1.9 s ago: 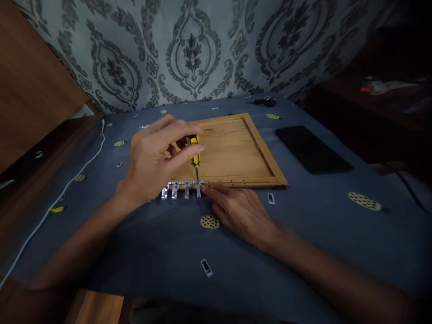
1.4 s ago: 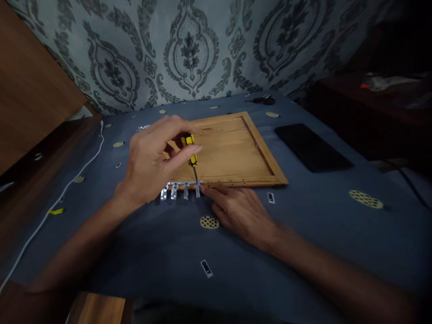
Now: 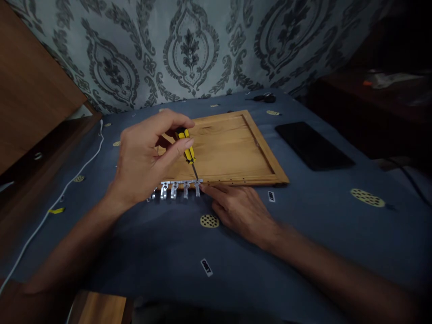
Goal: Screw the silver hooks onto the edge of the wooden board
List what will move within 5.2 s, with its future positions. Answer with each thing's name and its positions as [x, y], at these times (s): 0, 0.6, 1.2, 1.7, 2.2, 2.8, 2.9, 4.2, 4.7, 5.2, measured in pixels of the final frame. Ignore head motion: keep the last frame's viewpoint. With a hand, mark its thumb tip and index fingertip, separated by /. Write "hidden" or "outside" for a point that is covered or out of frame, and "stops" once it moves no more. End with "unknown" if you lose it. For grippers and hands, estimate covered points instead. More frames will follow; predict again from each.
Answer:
yellow and black screwdriver: [190, 155] [191, 155] [190, 156] [189, 156] [187, 156] hidden hidden [178, 154] [180, 157] [190, 156]

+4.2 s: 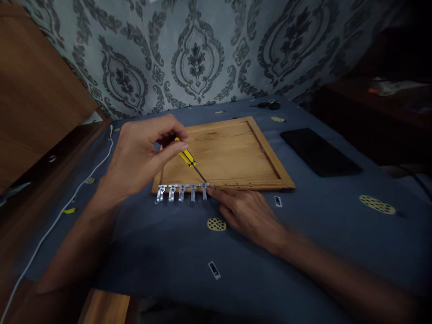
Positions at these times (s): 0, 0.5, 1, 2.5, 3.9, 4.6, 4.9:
yellow and black screwdriver: [189, 159] [190, 162] [201, 162] [207, 162] stops
left hand: [190, 143]/[187, 143] [192, 146]/[191, 147] [207, 148]/[199, 137] [214, 150]/[214, 142] [212, 149]/[212, 142] [213, 147]/[208, 139] [213, 149]/[212, 140]

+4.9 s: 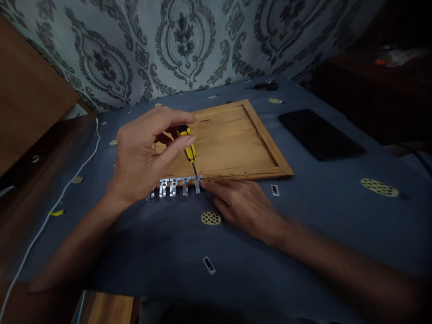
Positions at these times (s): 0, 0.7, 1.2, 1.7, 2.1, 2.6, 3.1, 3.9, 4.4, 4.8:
left hand: [199, 136]/[197, 126] [191, 135]/[195, 125] [192, 135]/[192, 127] [192, 135]/[195, 125] [192, 137]/[194, 126] [191, 136]/[191, 130] [190, 136]/[193, 127] [193, 137]/[198, 133] [193, 135]/[198, 129] [191, 140]/[197, 130]

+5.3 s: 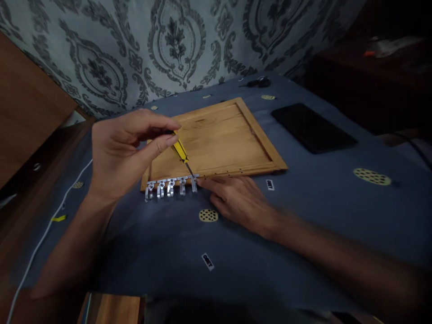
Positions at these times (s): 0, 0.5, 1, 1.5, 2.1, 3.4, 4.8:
left hand: [179, 137]/[182, 127] [180, 136]/[183, 128] [184, 140]/[188, 133] [182, 141]/[184, 129] [182, 141]/[184, 133] [186, 135]/[192, 128] [206, 88]/[214, 120]

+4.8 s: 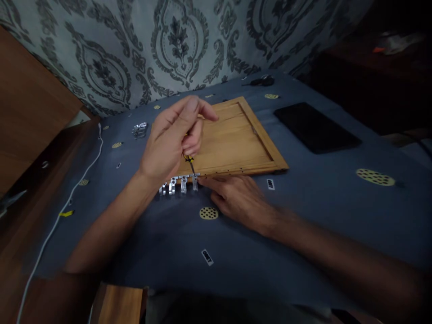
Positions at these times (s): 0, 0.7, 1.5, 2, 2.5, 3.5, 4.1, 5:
left hand: [206, 89]/[214, 121] [196, 86]/[210, 111] [186, 73]/[217, 112] [201, 74]/[213, 112] [213, 70]/[217, 117] [188, 70]/[204, 118] [199, 84]/[207, 122] [212, 100]/[213, 121]

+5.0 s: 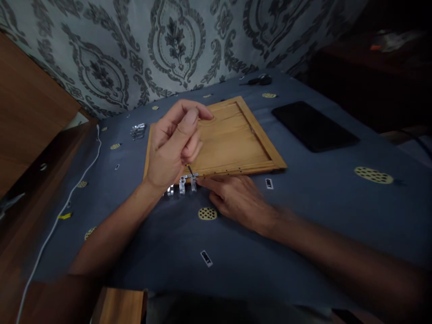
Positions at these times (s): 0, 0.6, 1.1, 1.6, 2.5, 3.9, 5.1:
yellow and black screwdriver: [187, 161] [188, 161] [175, 158] [182, 160] stops
left hand: [207, 101]/[209, 122] [208, 105]/[215, 123] [177, 88]/[191, 105] [190, 99]/[199, 114] [211, 104]/[208, 120] [197, 88]/[211, 113] [194, 96]/[205, 116]

